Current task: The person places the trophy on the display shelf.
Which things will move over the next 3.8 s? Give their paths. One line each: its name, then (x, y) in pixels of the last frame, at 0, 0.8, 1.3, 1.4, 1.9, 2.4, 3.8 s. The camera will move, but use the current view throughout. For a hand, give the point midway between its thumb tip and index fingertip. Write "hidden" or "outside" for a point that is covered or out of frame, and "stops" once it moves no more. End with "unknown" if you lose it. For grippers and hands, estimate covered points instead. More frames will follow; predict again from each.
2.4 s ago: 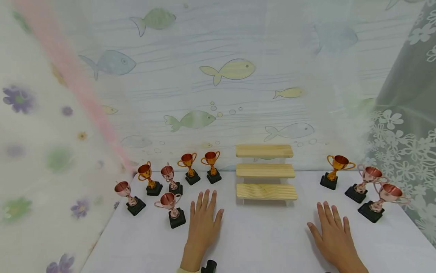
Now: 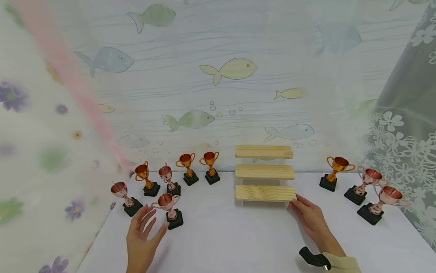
rose-gold trophy with black base: (170, 211) (171, 211) (171, 210) (171, 211) (189, 213) (231, 203) (280, 141)
left hand: (156, 213) (164, 203) (165, 202) (166, 202) (184, 203) (229, 192) (281, 130)

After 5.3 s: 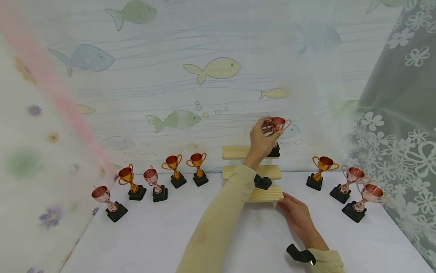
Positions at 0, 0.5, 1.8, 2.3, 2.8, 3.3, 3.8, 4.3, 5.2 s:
rose-gold trophy with black base: (109, 203) (109, 203) (109, 203) (109, 203) (110, 209) (110, 208) (109, 210) (108, 212) (102, 221)
left hand: (276, 124) (271, 127) (133, 244) (94, 222) (103, 203) (104, 200) (100, 199) (102, 199) (98, 207)

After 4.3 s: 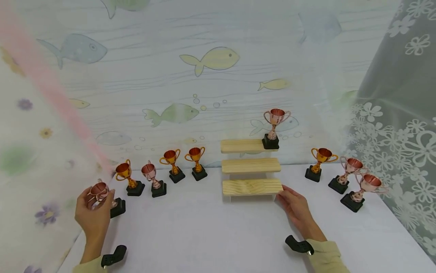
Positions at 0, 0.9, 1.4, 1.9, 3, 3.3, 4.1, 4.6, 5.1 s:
rose-gold trophy with black base: (107, 199) (102, 206) (118, 212) (160, 214) (218, 149) (234, 143) (242, 135) (250, 131) (253, 130)
left hand: (102, 188) (97, 196) (111, 201) (156, 204) (216, 141) (232, 133) (243, 122) (249, 118) (253, 117)

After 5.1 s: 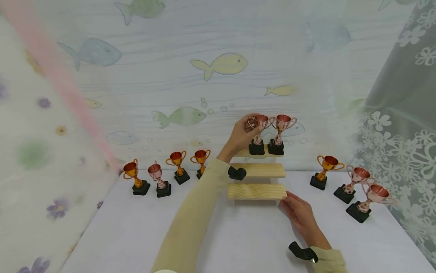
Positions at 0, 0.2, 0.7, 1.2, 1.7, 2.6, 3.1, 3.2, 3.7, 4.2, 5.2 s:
gold trophy with black base: (136, 178) (136, 178) (136, 178) (136, 178) (136, 178) (136, 178) (136, 177) (136, 177) (136, 176) (136, 176) (118, 198)
left hand: (259, 121) (256, 122) (215, 142) (131, 197) (112, 204) (130, 176) (129, 170) (130, 170) (132, 167) (132, 167) (111, 186)

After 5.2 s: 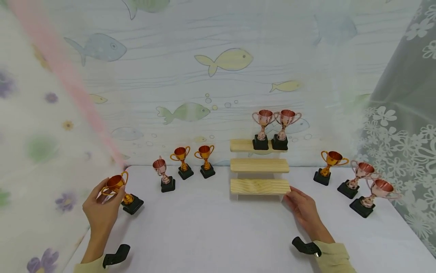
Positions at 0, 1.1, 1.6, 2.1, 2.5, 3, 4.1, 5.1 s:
gold trophy with black base: (124, 193) (151, 199) (188, 190) (216, 160) (227, 145) (236, 132) (242, 130) (243, 130)
left hand: (116, 182) (141, 188) (182, 179) (212, 149) (224, 133) (233, 119) (241, 118) (164, 141)

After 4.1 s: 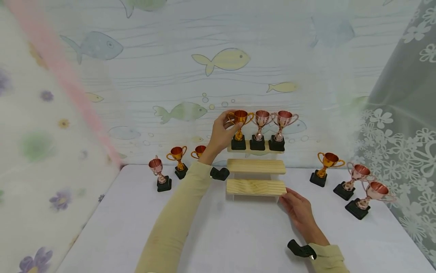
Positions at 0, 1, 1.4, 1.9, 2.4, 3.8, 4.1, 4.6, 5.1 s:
rose-gold trophy with black base: (159, 174) (159, 174) (159, 174) (157, 174) (158, 175) (156, 178) (159, 184) (173, 192) (213, 190)
left hand: (238, 118) (160, 141) (142, 159) (156, 165) (156, 165) (155, 169) (157, 174) (172, 182) (212, 180)

